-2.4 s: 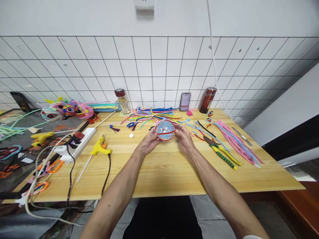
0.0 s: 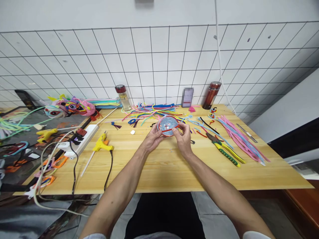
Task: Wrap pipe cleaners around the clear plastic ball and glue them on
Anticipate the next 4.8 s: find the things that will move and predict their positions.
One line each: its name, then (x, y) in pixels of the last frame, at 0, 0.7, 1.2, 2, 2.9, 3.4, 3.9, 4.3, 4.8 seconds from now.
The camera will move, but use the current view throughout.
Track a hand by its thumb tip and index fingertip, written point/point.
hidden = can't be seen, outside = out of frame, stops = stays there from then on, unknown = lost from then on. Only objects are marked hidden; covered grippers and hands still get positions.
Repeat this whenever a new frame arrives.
clear plastic ball wrapped with pipe cleaners: (168, 126) (169, 126) (170, 127) (166, 130) stops

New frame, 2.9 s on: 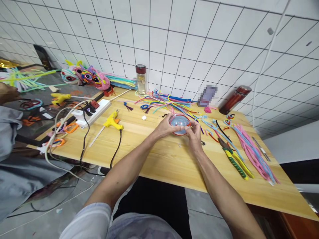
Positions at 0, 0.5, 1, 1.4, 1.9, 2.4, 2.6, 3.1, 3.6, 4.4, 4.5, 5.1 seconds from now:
short red pipe cleaner: (183, 127) (183, 126) (183, 127) (183, 128) (183, 128) (179, 129) (179, 128) (179, 127) (194, 117) (181, 125) (181, 125) (176, 128)
left hand: (183, 128)/(177, 117) (182, 127)/(175, 116) (183, 128)/(178, 117) (183, 128)/(178, 118) (183, 128)/(176, 117) (180, 130)/(175, 117) (179, 130)/(175, 116) (178, 128)/(174, 115) (177, 123)/(174, 115) (178, 133)/(175, 116) stops
right hand: (185, 126)/(189, 123) (190, 124)/(189, 123) (190, 123)/(189, 122) (187, 124)/(189, 122) (187, 125)/(191, 119) (185, 126)/(183, 124) (182, 128)/(182, 125) (181, 128)/(181, 127) (199, 121)/(199, 123) (188, 127)/(188, 127) (187, 127)/(187, 128) (183, 129)/(181, 129)

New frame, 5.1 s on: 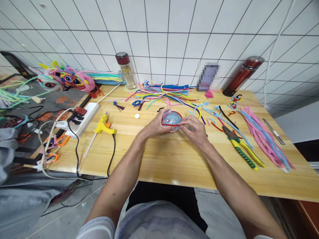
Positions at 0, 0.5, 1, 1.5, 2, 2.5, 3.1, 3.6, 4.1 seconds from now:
right hand: (179, 125)/(177, 125) (181, 125)/(179, 126) (182, 125)/(180, 125) (182, 125)/(180, 125) (179, 123)/(181, 122) (178, 123)/(181, 113) (181, 121)/(183, 109) (182, 122)/(181, 111) (179, 124)/(180, 111)

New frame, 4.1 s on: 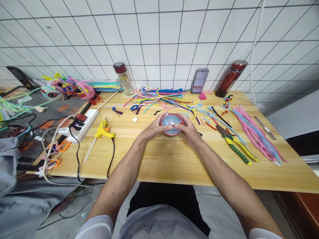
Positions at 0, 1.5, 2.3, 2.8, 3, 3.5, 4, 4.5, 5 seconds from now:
clear plastic ball wrapped with pipe cleaners: (172, 124) (170, 123) (170, 120) (169, 119) (169, 119) (169, 118) (168, 118) (168, 105) (167, 93)
short red pipe cleaner: (172, 125) (174, 122) (172, 121) (170, 122) (170, 122) (170, 123) (169, 122) (171, 107) (169, 85)
left hand: (173, 127)/(171, 114) (170, 125)/(167, 112) (168, 126)/(164, 110) (168, 126)/(163, 110) (167, 126)/(162, 110) (166, 126)/(162, 109) (167, 125)/(161, 109) (170, 110)/(162, 95) (170, 85)/(162, 87)
right hand: (174, 124)/(175, 113) (183, 120)/(187, 107) (173, 131)/(176, 117) (170, 132)/(172, 118) (168, 134)/(171, 119) (170, 133)/(172, 119) (169, 132)/(172, 118) (170, 121)/(177, 101) (168, 103)/(175, 80)

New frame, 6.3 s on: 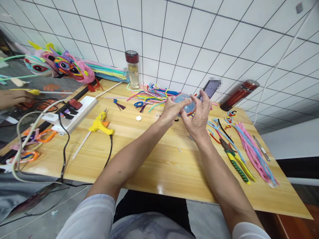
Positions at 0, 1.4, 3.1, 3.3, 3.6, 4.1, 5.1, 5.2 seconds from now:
clear plastic ball wrapped with pipe cleaners: (184, 104) (189, 104) (96, 119) (52, 118) (12, 57) (166, 119) (169, 127) (170, 127)
short red pipe cleaner: (189, 99) (197, 99) (94, 109) (33, 104) hidden (170, 117) (169, 124) (170, 124)
yellow hot glue gun: (99, 124) (99, 124) (95, 126) (112, 127) (136, 128) (202, 129) (193, 136) (193, 136)
left hand: (191, 99)/(178, 97) (195, 102)/(182, 94) (82, 133)/(84, 105) (9, 133)/(33, 97) unknown
right hand: (181, 110)/(189, 96) (219, 118)/(219, 114) (115, 128)/(113, 119) (99, 130)/(95, 121) (142, 138)/(139, 124) (196, 137)/(190, 136) (194, 139)/(185, 140) (193, 139)/(185, 141)

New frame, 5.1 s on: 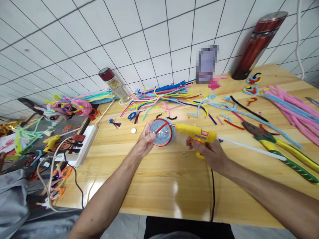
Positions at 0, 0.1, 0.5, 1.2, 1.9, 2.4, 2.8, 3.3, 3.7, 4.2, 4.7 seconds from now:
short red pipe cleaner: (160, 129) (161, 129) (160, 129) (166, 136) (168, 138) stops
left hand: (156, 134)/(157, 122) (156, 135)/(157, 123) (156, 136)/(154, 121) (161, 143)/(150, 120) (162, 145)/(150, 121) stops
right hand: (191, 141)/(186, 142) (191, 141)/(186, 143) (191, 141)/(187, 144) (194, 142)/(188, 145) (194, 144)/(189, 146) (194, 143)/(190, 146) (194, 142)/(190, 147) stops

